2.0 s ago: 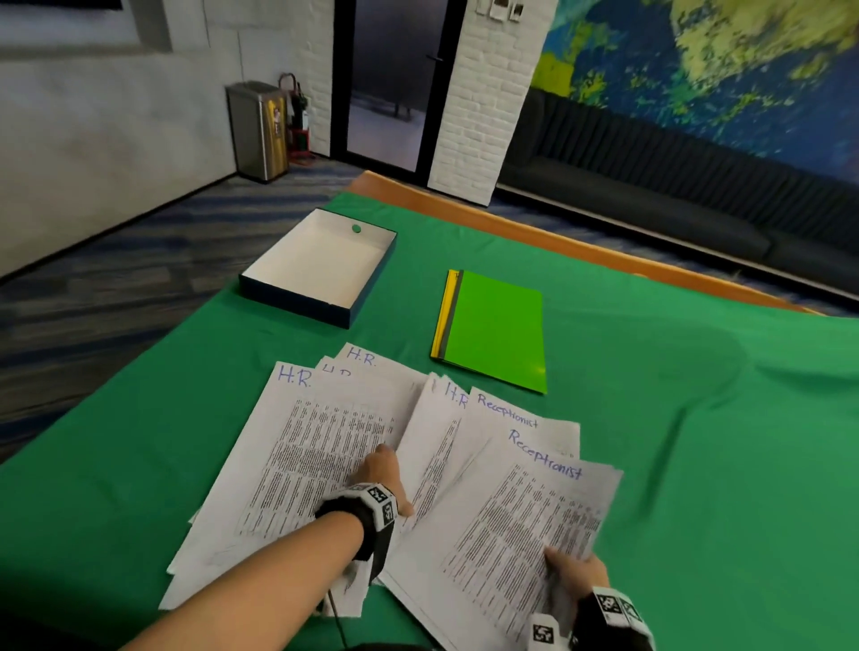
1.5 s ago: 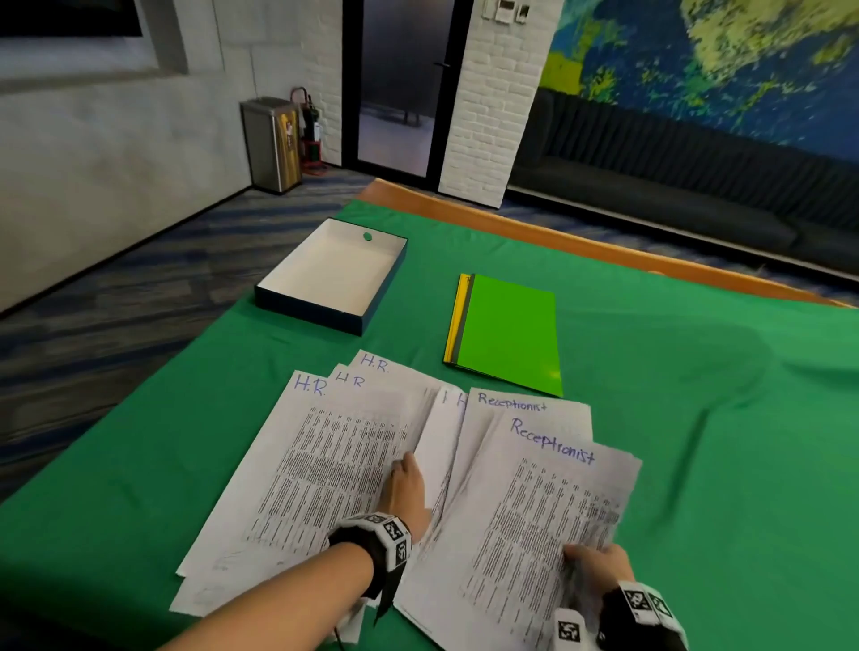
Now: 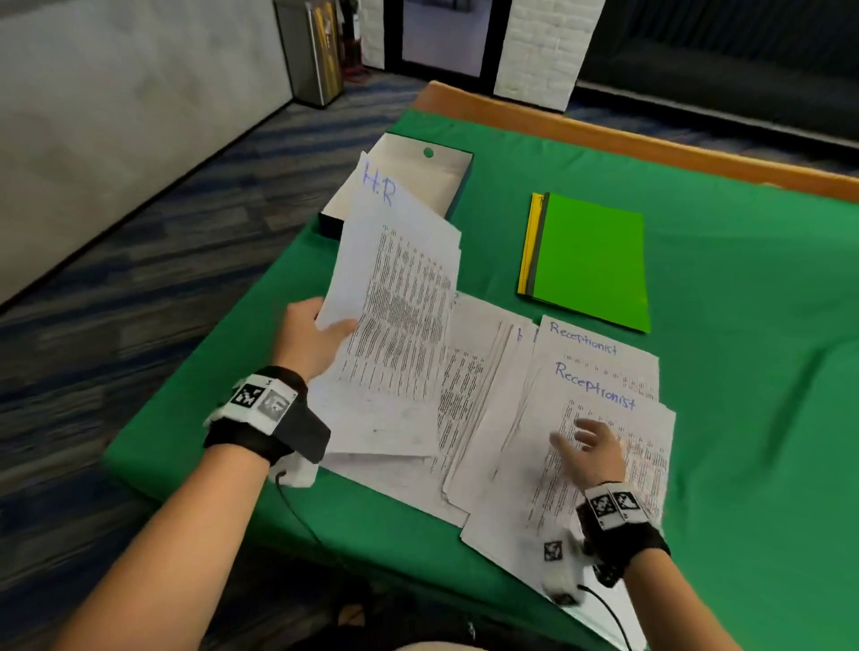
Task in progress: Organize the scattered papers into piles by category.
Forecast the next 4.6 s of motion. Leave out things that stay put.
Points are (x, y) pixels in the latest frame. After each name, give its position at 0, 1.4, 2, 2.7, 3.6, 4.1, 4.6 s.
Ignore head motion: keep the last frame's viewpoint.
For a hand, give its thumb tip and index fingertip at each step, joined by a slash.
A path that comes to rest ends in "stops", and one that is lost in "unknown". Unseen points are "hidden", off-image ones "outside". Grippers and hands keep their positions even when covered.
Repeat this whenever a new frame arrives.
printed sheets labeled H.R: (392, 315) (552, 386) (530, 348) (688, 452) (676, 474) (678, 475) (599, 464)
printed sheets labeled Receptionist: (584, 477) (584, 477) (584, 477) (584, 477) (584, 477) (595, 417) (527, 421)
left hand: (355, 318)/(348, 309) (358, 349)/(356, 343) (394, 353)/(376, 379) (500, 444)/(502, 432) (544, 457)/(509, 419) (535, 427)/(521, 422) (462, 415)/(463, 368)
right hand: (551, 434)/(573, 423) (563, 474)/(577, 469) (526, 429)/(545, 445) (661, 526)/(682, 527) (673, 552)/(679, 547) (681, 551)/(693, 544) (648, 530)/(638, 516)

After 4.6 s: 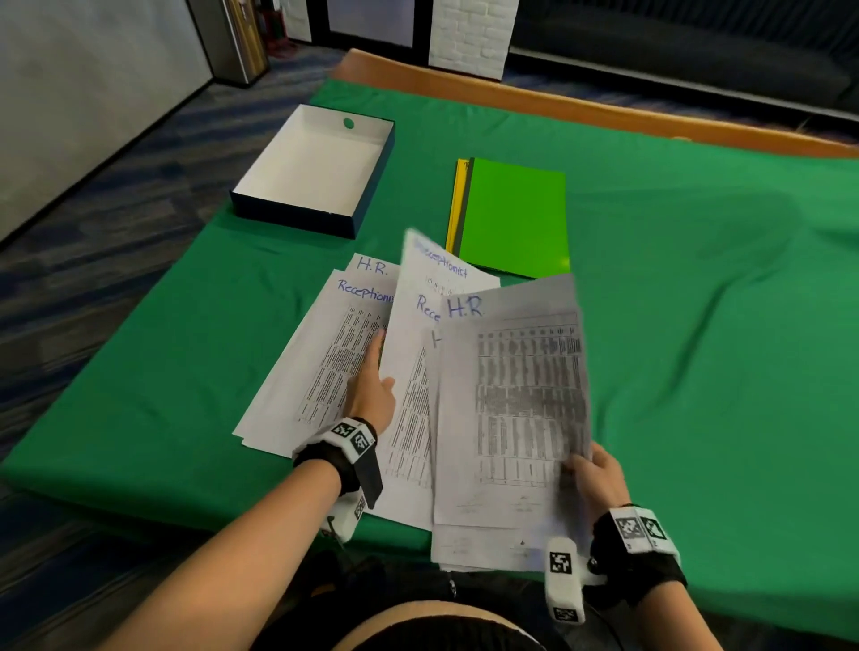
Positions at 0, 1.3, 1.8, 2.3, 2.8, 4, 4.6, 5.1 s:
printed sheets labeled H.R: (515, 409) (379, 386) (378, 380) (374, 388) (374, 403) (347, 388) (355, 402) (364, 414)
printed sheets labeled Receptionist: (416, 369) (339, 242) (338, 234) (331, 249) (328, 287) (313, 264) (317, 275) (333, 280)
printed sheets labeled H.R.: hidden (500, 387) (498, 383) (521, 389) (542, 398) (483, 398) (485, 399) (500, 399)
left hand: (387, 381)/(385, 334) (325, 380)/(312, 336) (326, 374)/(314, 329) (320, 380)/(305, 338) (318, 390)/(312, 375) (287, 363)/(279, 358) (298, 388)/(294, 379) (312, 396)/(313, 386)
right hand: (568, 465)/(559, 453) (499, 421)/(550, 399) (495, 426)/(540, 399) (551, 412)/(550, 419) (584, 435)/(581, 422) (507, 419)/(541, 425) (475, 421)/(532, 428) (513, 432)/(540, 422)

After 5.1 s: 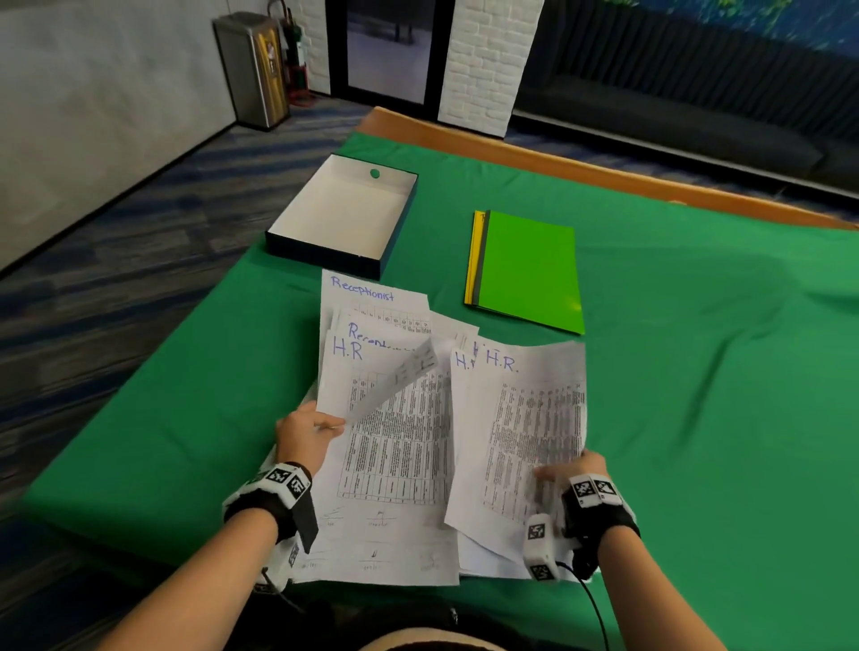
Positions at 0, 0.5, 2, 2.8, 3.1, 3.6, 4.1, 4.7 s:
printed sheets labeled H.R: (389, 454) (417, 461) (417, 464) (415, 466) (415, 462) (414, 462) (418, 464) (384, 368)
printed sheets labeled Receptionist: (373, 322) (407, 333) (405, 343) stops
printed sheets labeled H.R.: (521, 443) (579, 452) (635, 463) (573, 472) (575, 471) (568, 468) (623, 427) (644, 381)
left hand: (340, 433)/(341, 423) (356, 446)/(363, 439) (361, 443)/(362, 438) (361, 443)/(359, 437) (360, 443)/(358, 437) (361, 443)/(357, 437) (359, 443)/(366, 443) (321, 365)/(313, 358)
right hand: (535, 477)/(561, 469) (624, 486)/(626, 479) (658, 503)/(665, 502) (634, 508)/(637, 505) (638, 507)/(641, 501) (641, 521)/(630, 505) (642, 464)/(649, 463) (655, 418)/(664, 414)

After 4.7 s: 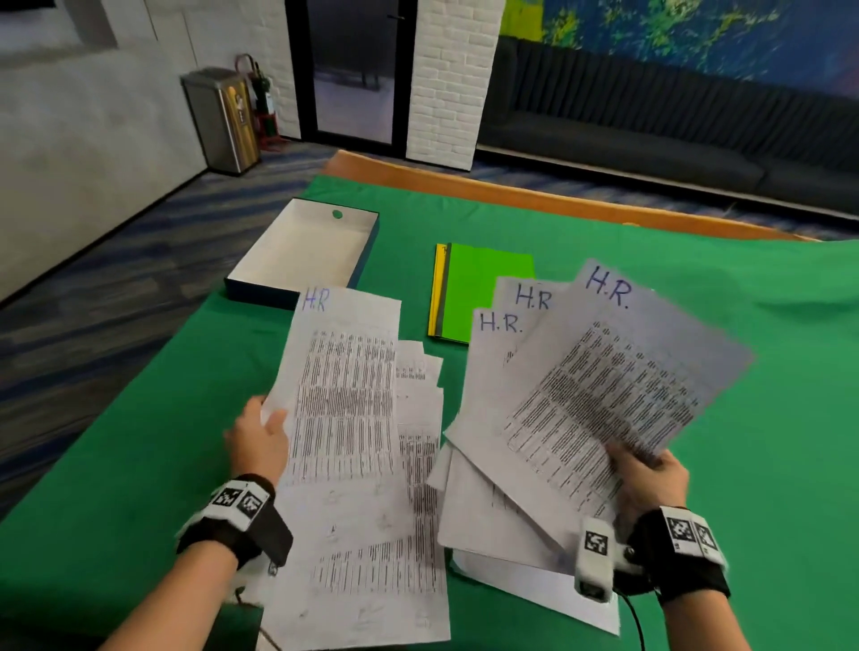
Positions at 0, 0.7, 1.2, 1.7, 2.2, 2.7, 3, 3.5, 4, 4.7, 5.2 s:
printed sheets labeled H.R: (342, 409) (399, 505) (397, 495) (346, 407) (400, 353) (467, 429) (447, 465) (491, 360) (456, 397) (589, 434) (601, 509)
printed sheets labeled H.R.: (597, 403) (588, 426) (583, 429) (579, 412) (573, 362) (548, 374) (509, 391) (561, 284) hidden hidden hidden
left hand: (276, 411)/(268, 405) (355, 483)/(337, 462) (352, 476)/(342, 461) (299, 374)/(307, 365) (328, 331)/(257, 299) (391, 391)/(379, 379) (408, 439)/(381, 420) (422, 380)/(398, 343) (410, 365)/(388, 345) (461, 464)/(452, 432) (493, 484)/(454, 432)
right hand: (611, 439)/(619, 435) (595, 459)/(605, 454) (593, 465)/(603, 459) (592, 445)/(600, 440) (583, 397)/(588, 389) (519, 429)/(516, 419) (519, 404)/(502, 411) (508, 396)/(522, 380) (480, 390)/(496, 378) (608, 471)/(614, 467) (627, 544)/(639, 545)

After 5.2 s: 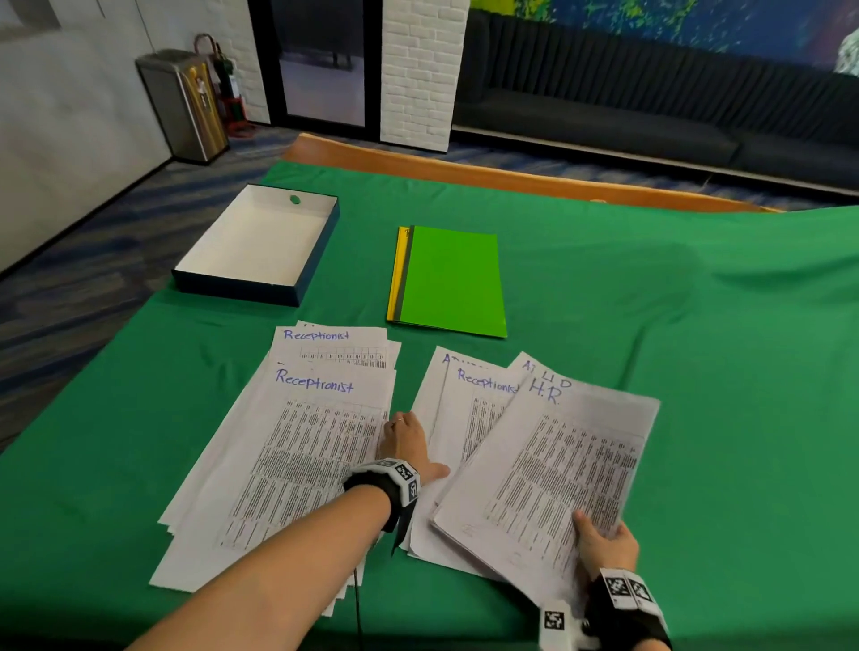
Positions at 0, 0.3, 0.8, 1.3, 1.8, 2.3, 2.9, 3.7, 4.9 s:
printed sheets labeled H.R: (553, 483) (569, 494) (556, 497) (512, 476) (514, 487) stops
printed sheets labeled Receptionist: (295, 463) (295, 463) (295, 463) (295, 463) (295, 463) (295, 463) (295, 463) (226, 423) (244, 418)
printed sheet labeled ADMIN: hidden hidden (470, 391) (397, 359) (304, 319) (266, 357) (181, 424) (122, 431) (122, 431)
pair of sheets labeled Receptionist: (470, 430) (470, 430) (484, 431) (416, 389) (363, 397) (401, 390) (373, 467) (336, 506) (337, 509)
left hand: (446, 464)/(408, 415) (449, 472)/(416, 430) (444, 462)/(437, 453) (367, 407)/(359, 402) (286, 407)/(264, 394) (219, 402)/(214, 399) (134, 442)/(101, 412) (279, 457)/(242, 392) (274, 469)/(251, 398)
right hand: (574, 516)/(588, 516) (591, 529)/(604, 531) (574, 528)/(589, 530) (544, 502)/(554, 501) (430, 426)/(463, 417) (422, 423)/(425, 416) (407, 491)/(416, 477) (383, 511)/(388, 497) (372, 516)/(390, 498)

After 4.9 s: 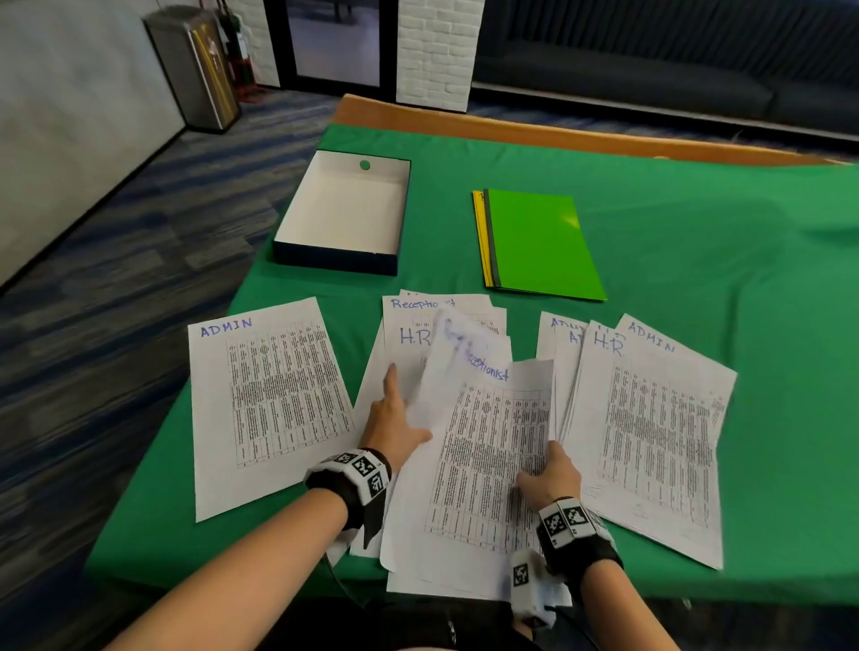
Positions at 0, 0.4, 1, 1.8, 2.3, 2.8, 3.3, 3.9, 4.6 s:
printed sheets labeled H.R: (651, 443) (651, 443) (651, 443) (653, 431) (674, 427) (649, 434) (679, 415) (661, 441) (640, 387)
printed sheets labeled Receptionist: (443, 383) (487, 415) (497, 366) (479, 370) (484, 399) (500, 401) (499, 418) (498, 411) (500, 324)
pair of sheets labeled Receptionist: (481, 470) (494, 442) hidden hidden hidden hidden hidden hidden hidden
printed sheet labeled ADMIN: (678, 362) (678, 362) (678, 362) (678, 362) (704, 316) (663, 323) (712, 306) (674, 338) (670, 282)
left hand: (433, 433)/(397, 366) (454, 405)/(440, 390) (448, 414)/(436, 400) (437, 401)/(426, 397) (439, 423)/(427, 422) (455, 424)/(446, 420) (443, 426)/(422, 419) (439, 406)/(416, 395) (435, 346)/(415, 342)
right hand: (523, 475)/(535, 458) (512, 434)/(544, 428) (500, 427)/(508, 424) (640, 461)/(679, 476) (706, 461)/(710, 458) (684, 465)/(688, 457) (696, 451)/(702, 442) (707, 477)/(701, 459) (653, 425)/(649, 419)

